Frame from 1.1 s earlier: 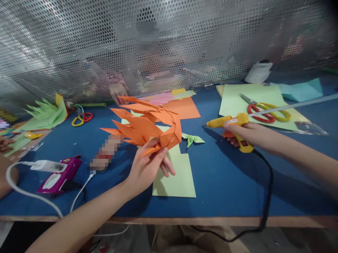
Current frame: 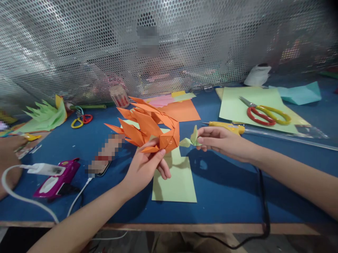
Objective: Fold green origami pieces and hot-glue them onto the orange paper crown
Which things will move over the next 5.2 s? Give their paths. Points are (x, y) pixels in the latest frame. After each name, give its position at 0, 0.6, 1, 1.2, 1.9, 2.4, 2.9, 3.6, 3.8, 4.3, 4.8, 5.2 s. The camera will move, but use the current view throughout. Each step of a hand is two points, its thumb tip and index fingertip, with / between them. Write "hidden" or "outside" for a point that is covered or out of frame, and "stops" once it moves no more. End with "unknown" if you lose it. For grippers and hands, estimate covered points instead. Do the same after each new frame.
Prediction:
orange paper crown: (152, 129) (152, 137) (154, 141) (154, 141) (156, 141) (153, 138) (155, 134) (158, 136) (159, 136) (160, 137) (163, 135) (163, 136)
small green origami piece: (192, 140) (203, 153) (189, 159) (182, 160) (185, 156) (179, 155) (181, 155) (183, 156) (183, 154) (186, 157) stops
left hand: (168, 149)/(170, 139) (175, 157)/(174, 165) (176, 164)/(178, 167) (175, 165)/(178, 172) (176, 167)/(176, 173) (172, 160)/(175, 164) (172, 157)/(176, 154) (177, 163)/(172, 172) (181, 164)/(178, 168) (183, 165)/(178, 167) (181, 164)/(179, 167) (180, 163)/(179, 163)
right hand: (197, 140)/(196, 141) (203, 162)/(218, 177) (187, 163)/(195, 181) (181, 163)/(187, 179) (181, 162)/(187, 176) (197, 167)/(197, 165) (185, 163)/(185, 150) (184, 156)/(187, 157) (186, 155)/(188, 157) (188, 159)/(189, 162) (193, 161)/(194, 168) (192, 160)/(195, 167)

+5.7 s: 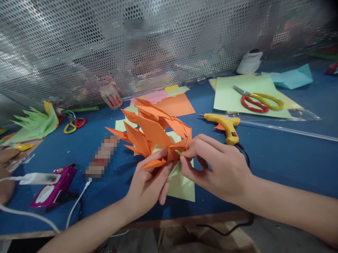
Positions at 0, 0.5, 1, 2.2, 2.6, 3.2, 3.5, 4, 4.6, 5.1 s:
small green origami piece: (179, 153) (179, 152) (172, 152) (176, 163) (176, 166) (176, 166) (176, 166) (175, 161) stops
left hand: (177, 160)/(178, 158) (173, 164)/(177, 156) (168, 156)/(171, 149) (178, 169)/(173, 172) (178, 173)/(171, 177) (180, 174)/(177, 169) (181, 175)/(175, 170) (180, 166)/(176, 162) (177, 166)/(172, 168) (176, 164)/(170, 166)
right hand: (186, 154)/(190, 161) (187, 155)/(191, 163) (181, 161)/(182, 152) (195, 182)/(182, 176) (186, 181)/(180, 164) (183, 162)/(186, 163) (182, 164)/(183, 161) (183, 159)/(183, 157) stops

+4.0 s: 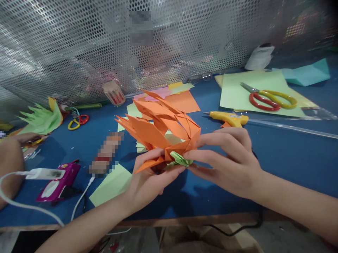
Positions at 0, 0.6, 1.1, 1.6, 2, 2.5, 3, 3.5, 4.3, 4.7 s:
left hand: (185, 165)/(182, 161) (182, 165)/(177, 167) (181, 163)/(175, 165) (184, 161)/(175, 148) (176, 148)/(173, 146) (175, 149)/(174, 158) (179, 153)/(177, 155) (186, 157)/(180, 161) (185, 157)/(181, 166) (184, 160)/(182, 169)
right hand: (189, 158)/(189, 156) (187, 159)/(191, 154) (189, 159)/(190, 156) (193, 153)/(193, 149) (185, 162)/(181, 154) (189, 164)/(177, 157) (188, 164)/(181, 156) (189, 159)/(191, 165) stops

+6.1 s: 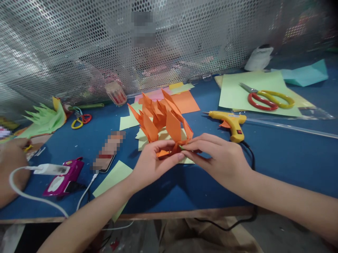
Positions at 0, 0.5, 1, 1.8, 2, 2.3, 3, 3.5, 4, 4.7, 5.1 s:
orange paper crown: (164, 126) (164, 121) (163, 117) (176, 110) (177, 110) (181, 111) (183, 120) (185, 120) (187, 121) (162, 84) (162, 91)
small green origami piece: (182, 148) (175, 150) (172, 147) (183, 158) (186, 164) (186, 165) (193, 159) (194, 159) (195, 160) (173, 112) (166, 105)
left hand: (186, 156)/(181, 157) (175, 143)/(168, 150) (172, 146)/(162, 138) (185, 166)/(176, 155) (184, 173)/(184, 159) (189, 175)/(189, 161) (198, 155)/(188, 151) (199, 156)/(189, 151) (199, 162)/(191, 156) (172, 95)/(167, 108) (166, 92)/(165, 93)
right hand: (187, 150)/(187, 153) (215, 142)/(215, 144) (253, 128)/(250, 132) (226, 147)/(230, 153) (222, 158)/(235, 159) (225, 185)/(224, 167) (205, 164)/(203, 152) (207, 165)/(214, 153) (209, 164)/(220, 157) (236, 151)/(233, 152) (229, 148)/(227, 150)

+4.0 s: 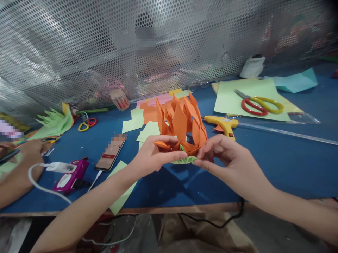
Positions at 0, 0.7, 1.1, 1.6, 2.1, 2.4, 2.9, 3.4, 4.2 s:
orange paper crown: (180, 125) (159, 93) (162, 97) (159, 98) stops
yellow hot glue gun: (224, 125) (224, 125) (224, 125) (224, 125) (224, 125) (220, 123) (199, 106) (220, 98) (216, 105)
small green origami piece: (186, 159) (168, 117) (165, 110) (160, 113) stops
light green paper square: (120, 187) (120, 187) (120, 187) (120, 187) (120, 187) (115, 186) (113, 186) (152, 163) (176, 147)
left hand: (187, 159)/(181, 154) (166, 103)/(163, 113) (164, 98)/(164, 99) (152, 100)/(149, 94) (142, 201)/(143, 162) (125, 211)/(133, 183) (111, 204)/(132, 186) (164, 172)/(176, 164) (177, 161)/(186, 157)
right hand: (195, 161)/(205, 155) (220, 151)/(218, 151) (218, 149)/(216, 151) (215, 149)/(215, 152) (214, 144)/(215, 129) (218, 136)/(214, 129) (197, 119)/(196, 108) (215, 111)/(216, 104) (189, 159)/(190, 161)

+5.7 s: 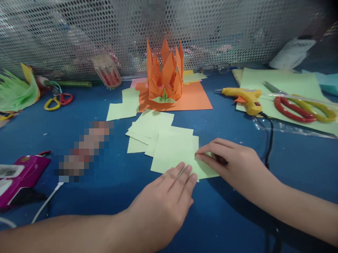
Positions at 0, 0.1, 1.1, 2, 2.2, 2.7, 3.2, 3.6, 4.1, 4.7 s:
light green paper square: (198, 167) (198, 168) (196, 165) (197, 167) (195, 166) (196, 167) (193, 172) (199, 172) (198, 170) (196, 163)
left hand: (193, 198)/(196, 178) (193, 198)/(195, 177) (193, 200)/(197, 178) (183, 179)/(172, 193) (179, 176)/(168, 182) (183, 178)/(179, 153) (176, 168)/(179, 170) (187, 184)/(188, 170) (179, 163)/(177, 172) (177, 153)/(170, 158)
right hand: (202, 154)/(198, 157) (201, 154)/(199, 158) (209, 174)/(196, 176) (235, 172)/(239, 184) (212, 164)/(198, 149) (203, 178)/(191, 151) (208, 171)/(208, 167) (222, 167)/(209, 168) (221, 169)/(210, 171) (211, 176)/(208, 177)

